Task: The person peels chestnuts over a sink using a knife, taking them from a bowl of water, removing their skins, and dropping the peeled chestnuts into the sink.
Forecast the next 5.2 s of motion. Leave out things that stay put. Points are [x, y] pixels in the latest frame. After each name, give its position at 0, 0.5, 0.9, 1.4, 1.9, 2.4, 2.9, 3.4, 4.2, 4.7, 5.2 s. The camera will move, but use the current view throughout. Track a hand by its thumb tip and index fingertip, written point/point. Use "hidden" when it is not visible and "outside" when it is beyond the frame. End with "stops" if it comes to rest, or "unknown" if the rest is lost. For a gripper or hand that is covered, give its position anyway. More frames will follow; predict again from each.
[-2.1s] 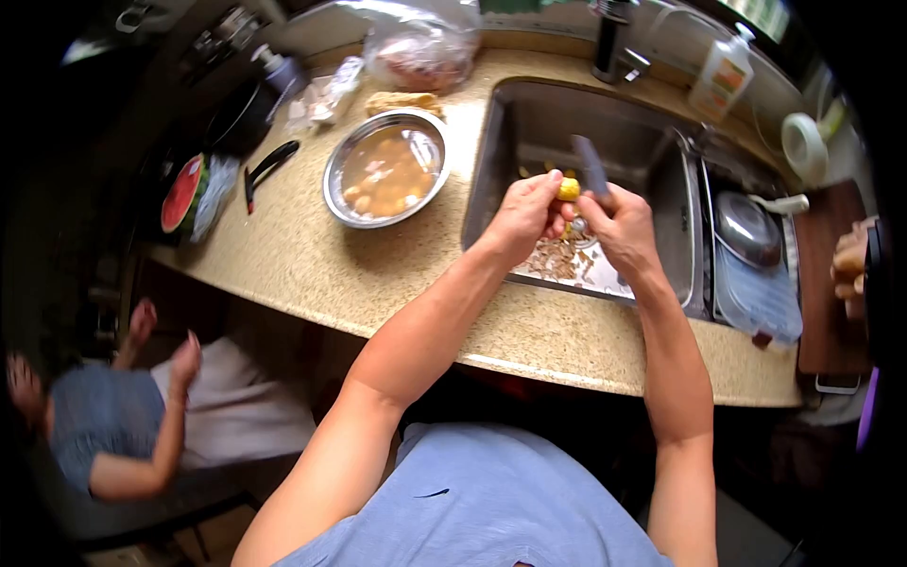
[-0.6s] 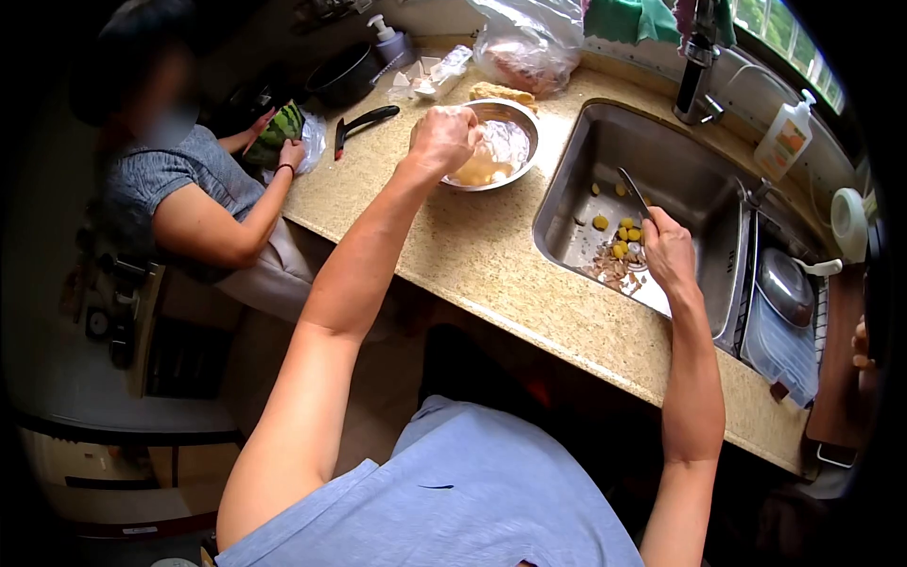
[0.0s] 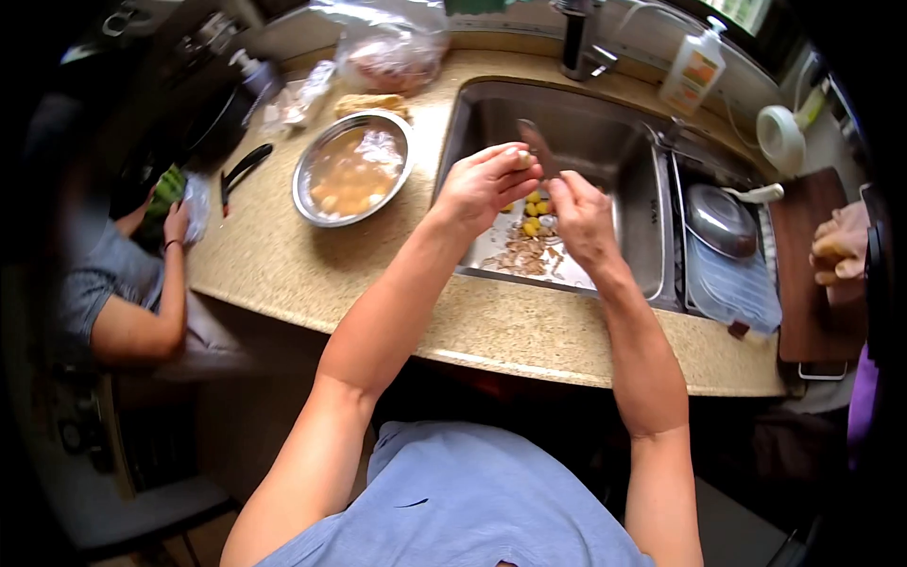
small kitchen knife: [543, 153] [532, 166] [544, 164] [571, 156] [582, 154] [576, 154] [574, 154] [594, 151] [542, 162] [575, 155] [541, 164]
yellow chestnut: [524, 159] [515, 158] [521, 160] [541, 175] [547, 179] [547, 175] [545, 179] [547, 176] [526, 159] [549, 181] [526, 158]
left hand: [514, 150]/[523, 148] [505, 152]/[523, 145] [509, 153]/[527, 145] [531, 167]/[546, 158] [536, 171]/[547, 173] [535, 171]/[543, 163] [542, 181]/[544, 169] [541, 177]/[550, 166] [516, 158]/[524, 143] [545, 186]/[552, 167] [518, 159]/[523, 147]
right hand: [556, 180]/[550, 188] [543, 191]/[550, 201] [549, 187]/[553, 203] [558, 176]/[559, 171] [564, 174]/[563, 187] [564, 177]/[560, 177] [561, 177]/[559, 183] [572, 171]/[569, 185] [550, 184]/[558, 200] [561, 175]/[563, 181] [549, 186]/[555, 198]

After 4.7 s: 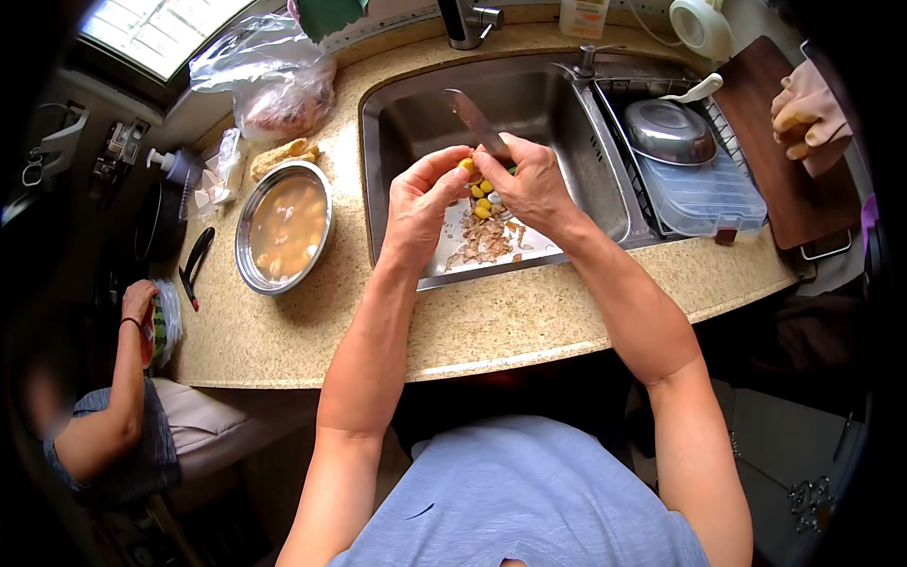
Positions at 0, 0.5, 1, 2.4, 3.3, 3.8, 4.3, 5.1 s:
small kitchen knife: [483, 129] [453, 152] [468, 137] [501, 117] [450, 149] [484, 128] [457, 146] [486, 139]
yellow chestnut: [466, 166] [436, 152] [441, 149] [445, 155] [436, 159] [461, 166] [435, 151] hidden
left hand: [463, 173]/[466, 150] [427, 157]/[429, 142] [433, 155]/[434, 141] [434, 159]/[441, 140] [435, 161]/[436, 140] [458, 170]/[458, 142] [429, 158]/[430, 141] [417, 163]/[423, 160]
right hand: [476, 156]/[482, 160] [468, 171]/[481, 180] [479, 158]/[489, 173] [493, 144]/[498, 146] [470, 166]/[483, 181] [476, 158]/[481, 158] [469, 168]/[481, 174] [497, 162]/[498, 158]

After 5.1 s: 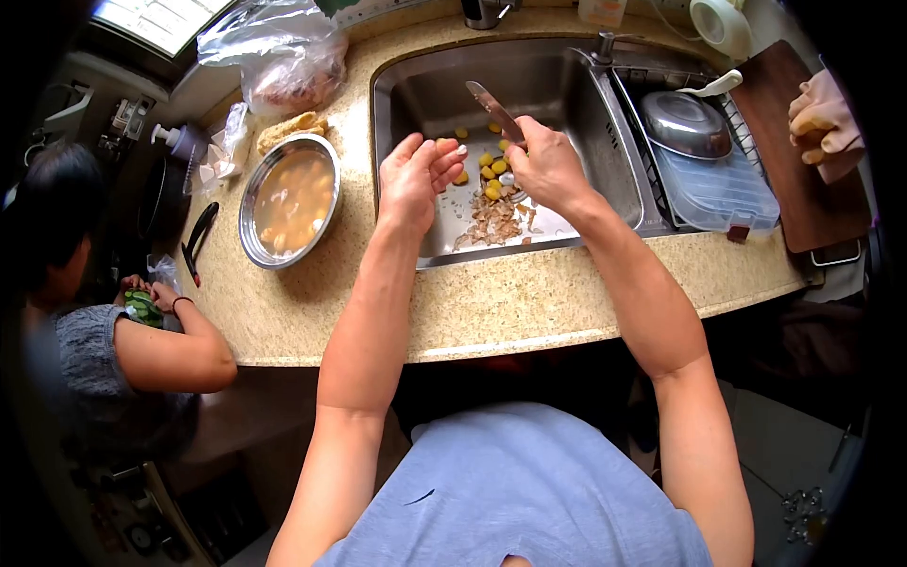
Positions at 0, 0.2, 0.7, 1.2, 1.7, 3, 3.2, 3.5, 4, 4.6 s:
small kitchen knife: [502, 118] [492, 129] [489, 144] [484, 149] [482, 149] [480, 153] [479, 154] [479, 153] [480, 154] [463, 126]
left hand: [430, 139]/[436, 137] [438, 141]/[425, 119] [298, 185]/[299, 171] [316, 197]/[315, 183] [314, 213]/[317, 210] [291, 216]/[293, 208] [302, 234]/[302, 223] [305, 239]/[301, 234] [286, 196]/[288, 182] [440, 139]/[441, 123]
right hand: [512, 142]/[513, 138] [507, 154]/[506, 150] [498, 165]/[509, 165] [499, 170]/[509, 168] [497, 170]/[507, 169] [496, 172]/[507, 172] [495, 173]/[507, 172] [496, 171]/[507, 171] [496, 173]/[507, 171] [482, 144]/[489, 157]

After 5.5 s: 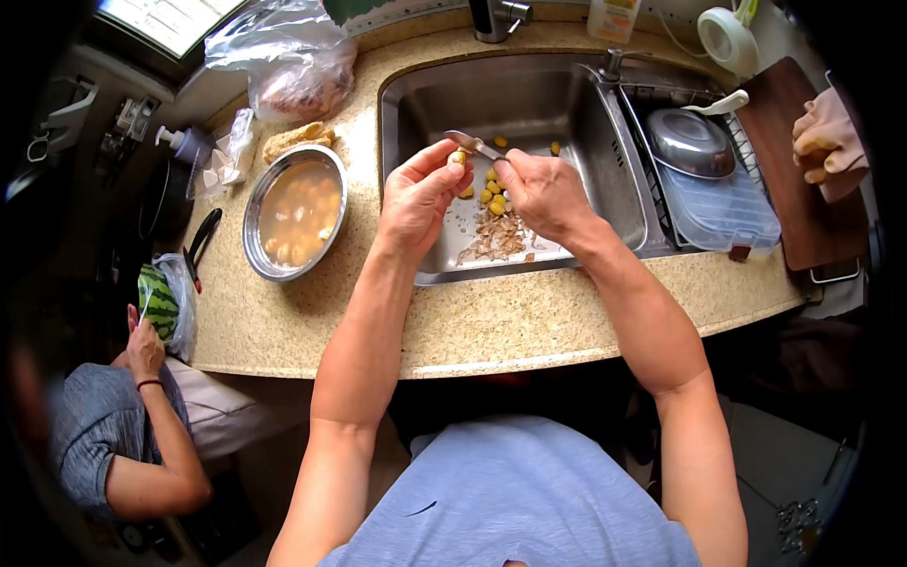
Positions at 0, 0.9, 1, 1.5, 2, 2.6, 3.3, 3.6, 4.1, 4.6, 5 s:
small kitchen knife: [480, 147] [519, 120] [502, 128] [479, 146] [486, 135] [505, 131] [503, 130] [492, 139] [490, 138] [513, 124] [505, 135]
yellow chestnut: [458, 159] [469, 159] [460, 151] [458, 152] [474, 159] [486, 168] [472, 160] [480, 166] [480, 171] [457, 153] [443, 151]
left hand: [453, 164]/[459, 144] [463, 159]/[481, 148] [451, 155]/[467, 139] [448, 154]/[466, 136] [463, 162]/[476, 146] [475, 164]/[490, 156] [481, 168]/[475, 145] [486, 176]/[478, 155] [485, 180]/[480, 159] [455, 159]/[458, 133] [428, 152]/[445, 131]
right hand: [499, 167]/[513, 179] [513, 147]/[517, 150] [502, 153]/[507, 149] [491, 161]/[501, 180] [493, 158]/[498, 164] [497, 158]/[501, 163] [497, 162]/[494, 153] [490, 170]/[489, 165] [488, 168]/[492, 170] [509, 150]/[513, 156] [511, 158]/[521, 167]

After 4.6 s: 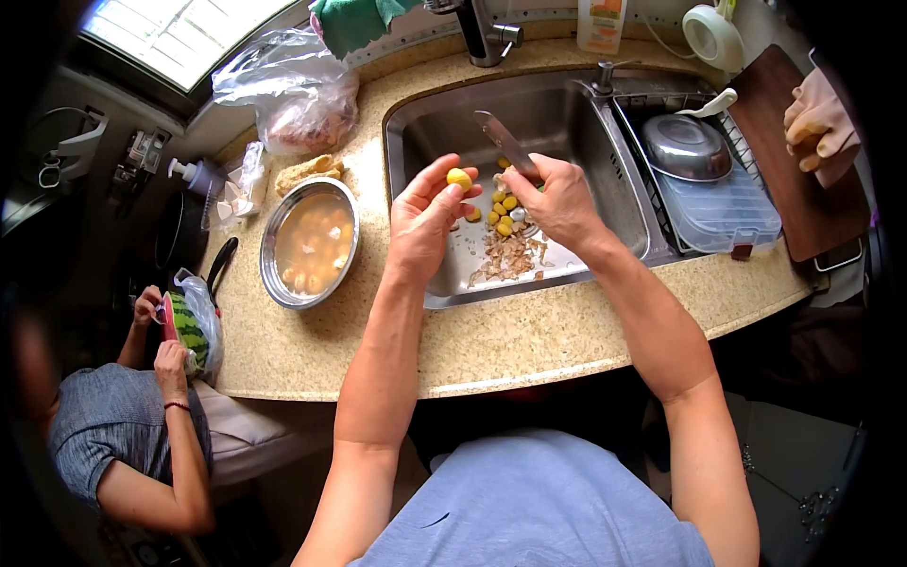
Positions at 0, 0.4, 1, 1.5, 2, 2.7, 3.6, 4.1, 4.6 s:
small kitchen knife: [510, 147] [504, 158] [505, 164] [503, 181] [497, 190] [493, 192] [491, 167] [498, 163] [477, 175]
yellow chestnut: hidden hidden hidden hidden hidden hidden [469, 185] [484, 196] [457, 175]
left hand: [458, 186]/[459, 160] [432, 180]/[447, 159] [447, 187]/[425, 166] [313, 228]/[314, 221] [316, 263]/[318, 263] [324, 265]/[336, 255] [458, 180]/[461, 180] [484, 194]/[488, 188] [456, 177]/[461, 166]
right hand: [509, 173]/[513, 178] [511, 181]/[521, 188] [521, 187]/[518, 185] [510, 202]/[523, 205] [506, 208]/[522, 206] [505, 208]/[520, 207] [500, 194]/[507, 195] [496, 192]/[503, 191] [491, 195]/[506, 203]

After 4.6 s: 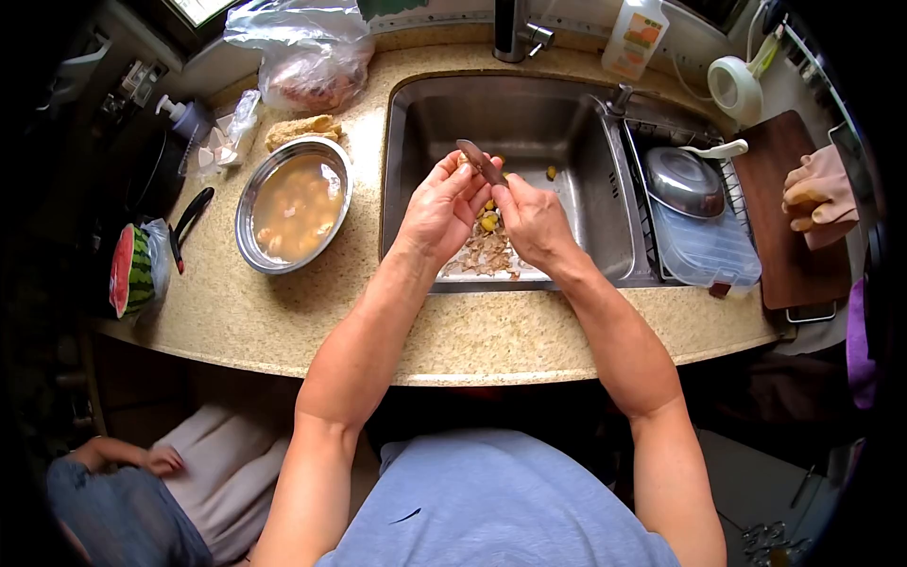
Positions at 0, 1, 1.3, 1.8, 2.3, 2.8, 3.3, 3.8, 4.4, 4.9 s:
small kitchen knife: [485, 166] [549, 136] [501, 151] [501, 156] [492, 171] [521, 149] [535, 136] [541, 139] [496, 156] [487, 166]
yellow chestnut: [465, 162] [485, 168] [477, 163] [485, 164] hidden hidden hidden hidden [476, 173] [473, 174]
left hand: [465, 164]/[471, 154] [474, 171]/[492, 157] [472, 165]/[478, 148] [472, 169]/[481, 155] [499, 196]/[507, 191] [474, 171]/[479, 164] [445, 176]/[438, 173] [479, 151]/[469, 147] [487, 184]/[484, 170] [480, 180]/[480, 165]
right hand: [496, 189]/[507, 200] [534, 160]/[533, 163] [515, 172]/[521, 180] [515, 180]/[520, 191] [506, 187]/[504, 201] [530, 166]/[531, 180] [544, 162]/[543, 175] [548, 161]/[547, 177] [509, 178]/[509, 192] [501, 186]/[504, 199]

